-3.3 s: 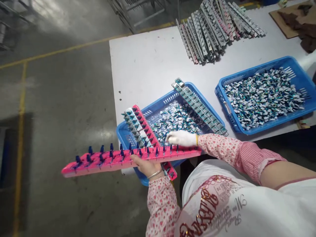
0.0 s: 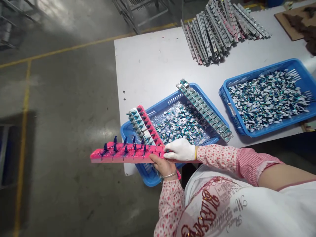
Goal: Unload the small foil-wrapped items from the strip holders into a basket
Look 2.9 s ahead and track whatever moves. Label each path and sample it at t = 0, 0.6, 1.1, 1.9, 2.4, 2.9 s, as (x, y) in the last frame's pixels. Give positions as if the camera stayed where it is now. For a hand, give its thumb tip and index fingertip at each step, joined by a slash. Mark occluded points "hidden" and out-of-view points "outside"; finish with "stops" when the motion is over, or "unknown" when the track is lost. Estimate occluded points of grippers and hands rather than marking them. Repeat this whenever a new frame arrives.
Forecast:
pair of pink strip holders: hidden (151, 154) (174, 154) (177, 151) (174, 149) (175, 146)
right hand: (164, 157)/(166, 153) (173, 143)/(171, 135) (181, 154)/(175, 144) (151, 138)/(155, 138) (152, 130)/(155, 133) (157, 119)/(158, 121)

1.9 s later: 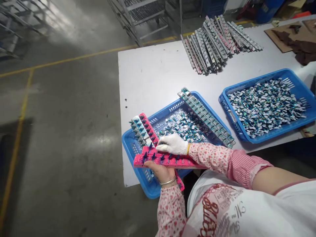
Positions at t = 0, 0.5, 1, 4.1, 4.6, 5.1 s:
pair of pink strip holders: (182, 160) (180, 158) (180, 155) (168, 156) (199, 125) (205, 133)
pair of blue-stained grey strip holders: (149, 144) (149, 144) (149, 144) (149, 144) (149, 144) (139, 154)
single pink strip holder: (157, 143) (157, 143) (157, 143) (157, 143) (157, 143) (160, 154)
left hand: (144, 163)/(152, 144) (141, 161)/(150, 140) (141, 154)/(152, 139) (118, 169)/(132, 143) (134, 158)/(139, 155) unknown
right hand: (156, 147)/(159, 147) (157, 139)/(160, 142) (163, 128)/(163, 129) (179, 159)/(172, 142) (195, 139)/(203, 125) (166, 153)/(160, 160)

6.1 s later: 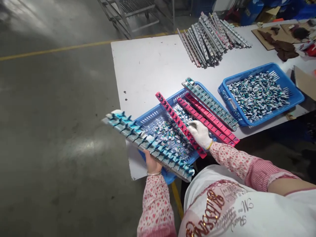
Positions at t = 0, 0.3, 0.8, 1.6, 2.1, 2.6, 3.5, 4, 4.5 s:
pair of blue-stained grey strip holders: (150, 146) (148, 161) (122, 176) (115, 166) (114, 166) (117, 170) (112, 170) (112, 167) (113, 167)
left hand: (144, 148)/(155, 140) (137, 177)/(146, 159) (123, 177)/(141, 161) (116, 167)/(133, 157) (114, 164)/(130, 156) (113, 167)/(127, 159) (118, 161)/(125, 156) (116, 161)/(125, 154) (115, 160)/(122, 156)
right hand: (186, 130)/(185, 126) (161, 164)/(163, 161) (150, 165)/(154, 162) (157, 165)/(161, 164) (155, 168)/(159, 163) (163, 160)/(166, 161) (158, 167)/(162, 162) (162, 152)/(163, 153) (165, 176)/(168, 172)

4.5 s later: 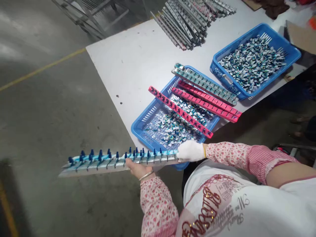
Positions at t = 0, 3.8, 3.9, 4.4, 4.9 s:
pair of blue-stained grey strip holders: (126, 161) (170, 152) stops
left hand: (127, 158)/(133, 154) (141, 155)/(153, 137) (143, 155)/(155, 137) (144, 154)/(157, 138) (143, 151)/(154, 136)
right hand: (178, 161)/(180, 157) (155, 137)/(159, 137) (148, 138)/(153, 136) (152, 126)/(152, 131) (158, 133)/(161, 135)

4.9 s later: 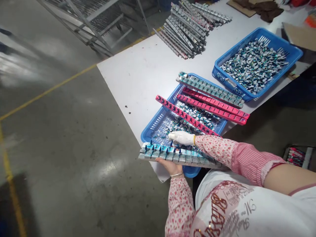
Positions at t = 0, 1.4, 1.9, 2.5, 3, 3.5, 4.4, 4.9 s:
pair of blue-stained grey strip holders: (183, 157) (182, 157) (185, 157) (189, 160) (185, 158) (184, 158) (182, 159) (198, 110)
left hand: (155, 159)/(165, 143) (153, 158)/(162, 145) (161, 155)/(167, 146) (165, 157)/(172, 148) (163, 155)/(167, 147) unknown
right hand: (168, 140)/(171, 141) (172, 160)/(173, 157) (156, 144)/(160, 140) (166, 126)/(168, 130) (164, 150)/(165, 149) (168, 125)/(167, 125) (186, 158)/(178, 141) (202, 125)/(201, 105)

